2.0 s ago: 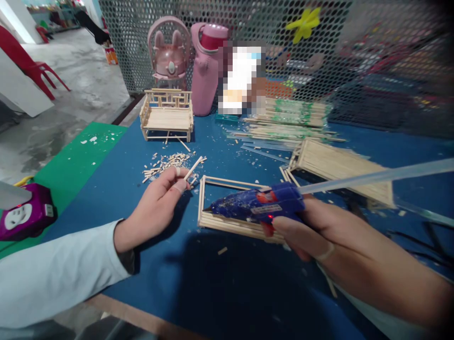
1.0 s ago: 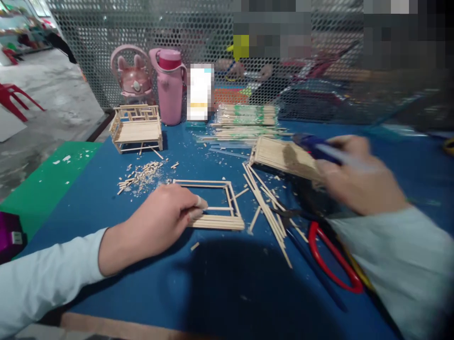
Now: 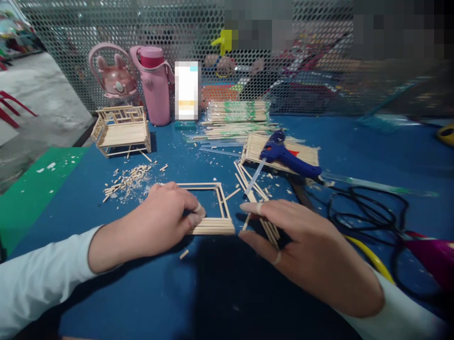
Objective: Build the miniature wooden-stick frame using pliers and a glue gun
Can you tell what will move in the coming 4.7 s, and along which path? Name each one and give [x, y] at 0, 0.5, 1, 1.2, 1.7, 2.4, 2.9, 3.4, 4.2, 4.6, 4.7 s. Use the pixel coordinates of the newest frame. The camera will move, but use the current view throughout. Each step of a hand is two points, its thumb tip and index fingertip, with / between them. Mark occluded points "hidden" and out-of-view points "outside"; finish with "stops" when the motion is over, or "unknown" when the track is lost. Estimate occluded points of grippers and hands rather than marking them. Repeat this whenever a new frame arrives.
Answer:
left hand: [192, 213]/[198, 223] [162, 197]/[160, 189] [152, 242]/[159, 214] [154, 266]/[156, 221] [153, 267]/[158, 225] [157, 258]/[159, 216] [157, 243]/[166, 216] [156, 247]/[165, 216] [157, 241]/[163, 218] [157, 244]/[166, 217] [157, 245]/[166, 218]
right hand: [244, 227]/[241, 212] [214, 239]/[204, 217] [231, 232]/[244, 218] [232, 238]/[241, 217] [235, 246]/[229, 221] [232, 234]/[236, 220] [231, 226]/[231, 206] [229, 225]/[233, 202] [228, 227]/[233, 223] [228, 227]/[229, 221] [229, 228]/[230, 221]

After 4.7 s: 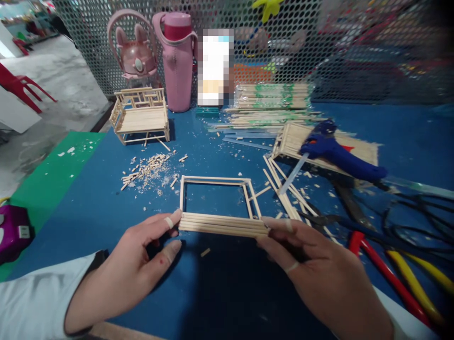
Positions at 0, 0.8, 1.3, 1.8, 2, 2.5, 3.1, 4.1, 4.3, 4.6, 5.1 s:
rectangular wooden-stick frame: [219, 206] [229, 188] [265, 196] [245, 223] [246, 225] [228, 187] [203, 208] [230, 232] stops
left hand: [178, 242]/[187, 213] [190, 214]/[179, 183] [236, 219]/[238, 197] [269, 235]/[273, 234] [273, 237]/[271, 238] [178, 182]/[171, 165] [171, 185]/[167, 187] [191, 190]/[188, 175] [190, 190]/[191, 182] [179, 196]/[185, 190] [181, 200]/[184, 189]
right hand: [260, 231]/[259, 224] [273, 230]/[263, 198] [290, 219]/[296, 193] [274, 241]/[269, 236] [272, 245]/[269, 238] [262, 202]/[264, 198] [256, 217]/[258, 222] [335, 217]/[368, 233] [313, 238]/[322, 247] [312, 236]/[315, 242] [313, 251]/[314, 260]

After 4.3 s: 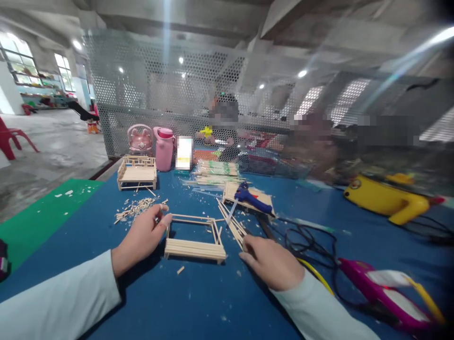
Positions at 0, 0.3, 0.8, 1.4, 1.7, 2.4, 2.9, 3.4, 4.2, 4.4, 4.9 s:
long wooden stick: hidden hidden [241, 243] [264, 235] [209, 231] [218, 231] [245, 254] [259, 256] [247, 235] [230, 232] [208, 235]
left hand: [171, 214]/[171, 212] [164, 217]/[167, 216] [165, 220]/[166, 216] [165, 220]/[167, 215] [173, 233]/[179, 217] [171, 232]/[177, 224] [187, 231]/[195, 221] [210, 243]/[209, 249] [195, 249]/[198, 254] [182, 236]/[185, 246] [158, 213]/[160, 207]
right hand: [245, 250]/[249, 255] [245, 250]/[249, 257] [247, 260]/[250, 270] [288, 268]/[270, 251] [234, 233]/[223, 234] [260, 209]/[249, 203] [250, 221]/[249, 263] [262, 218]/[247, 253] [258, 208]/[243, 237] [270, 208]/[237, 210] [228, 235]/[228, 242]

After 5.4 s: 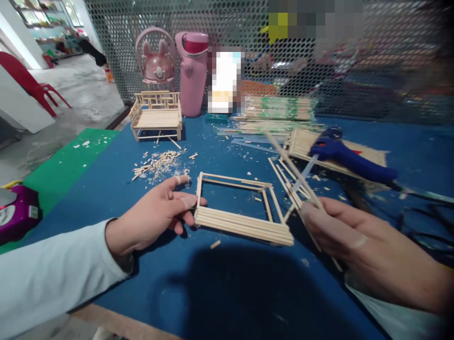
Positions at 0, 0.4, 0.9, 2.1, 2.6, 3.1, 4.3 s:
rectangular wooden-stick frame: [239, 209] [243, 210] [240, 209] [243, 209] [240, 209] [239, 210] [244, 193]
long wooden stick: [297, 174] [315, 177] [305, 174] [305, 176] [305, 179] [331, 180] [310, 182]
left hand: [196, 197]/[193, 179] [198, 205]/[196, 185] [202, 205]/[195, 192] [204, 211]/[196, 192] [200, 213]/[196, 188] [206, 207]/[197, 193] [209, 171]/[202, 169]
right hand: [301, 206]/[305, 224] [289, 219]/[317, 226] [281, 227]/[313, 229] [280, 221]/[308, 229] [282, 221]/[309, 231] [294, 210]/[309, 215] [288, 218]/[272, 205]

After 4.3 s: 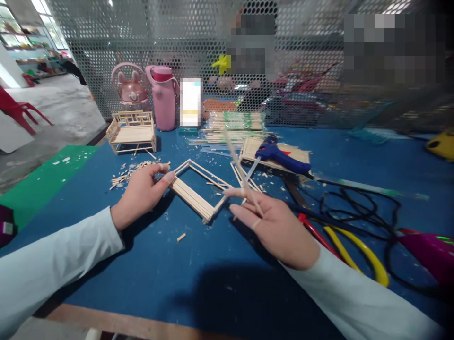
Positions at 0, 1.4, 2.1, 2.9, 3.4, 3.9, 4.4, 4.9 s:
rectangular wooden-stick frame: [201, 190] [200, 197] [200, 199] [201, 200] [201, 200] [202, 199] [204, 200] [200, 199]
long wooden stick: [243, 177] [205, 204] [203, 203] [209, 209] [210, 210] [212, 213] [222, 217] [219, 215]
left hand: [175, 175]/[173, 174] [176, 186]/[177, 191] [175, 192]/[180, 190] [176, 195]/[176, 187] [173, 194]/[173, 184] [175, 201]/[188, 187] [199, 220]/[215, 218] [202, 220]/[214, 214]
right hand: [230, 205]/[223, 197] [235, 215]/[226, 211] [227, 216]/[217, 215] [228, 222]/[232, 232] [230, 222]/[232, 236] [227, 221]/[231, 234] [229, 222]/[234, 236] [225, 219]/[234, 233]

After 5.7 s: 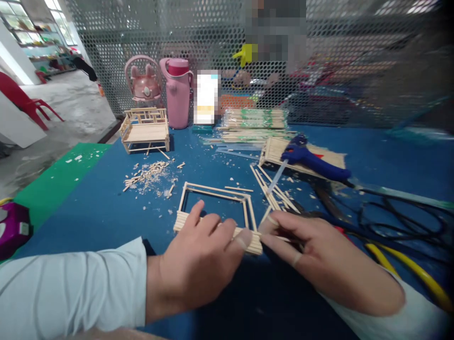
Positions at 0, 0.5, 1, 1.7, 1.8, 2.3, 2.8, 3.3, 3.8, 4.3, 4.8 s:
long wooden stick: [245, 230] [242, 231] [229, 224] [229, 227] [229, 228] [230, 227] [230, 227] [236, 222] [231, 221] [229, 222] [235, 209]
left hand: [236, 246]/[246, 235] [219, 255]/[226, 223] [188, 234]/[183, 213] [184, 233]/[181, 217] [185, 232]/[182, 216] [184, 231]/[180, 215] [185, 230]/[179, 219] [223, 238]/[230, 197] [253, 233]/[242, 248] [252, 234]/[237, 255] [244, 210]/[228, 232]
right hand: [257, 232]/[272, 250] [260, 231]/[269, 248] [258, 232]/[270, 251] [267, 237]/[270, 252] [268, 237]/[270, 252] [268, 237]/[268, 253] [265, 235]/[266, 252] [271, 233]/[263, 234] [270, 239]/[261, 236] [268, 240]/[254, 236] [346, 243]/[367, 257]

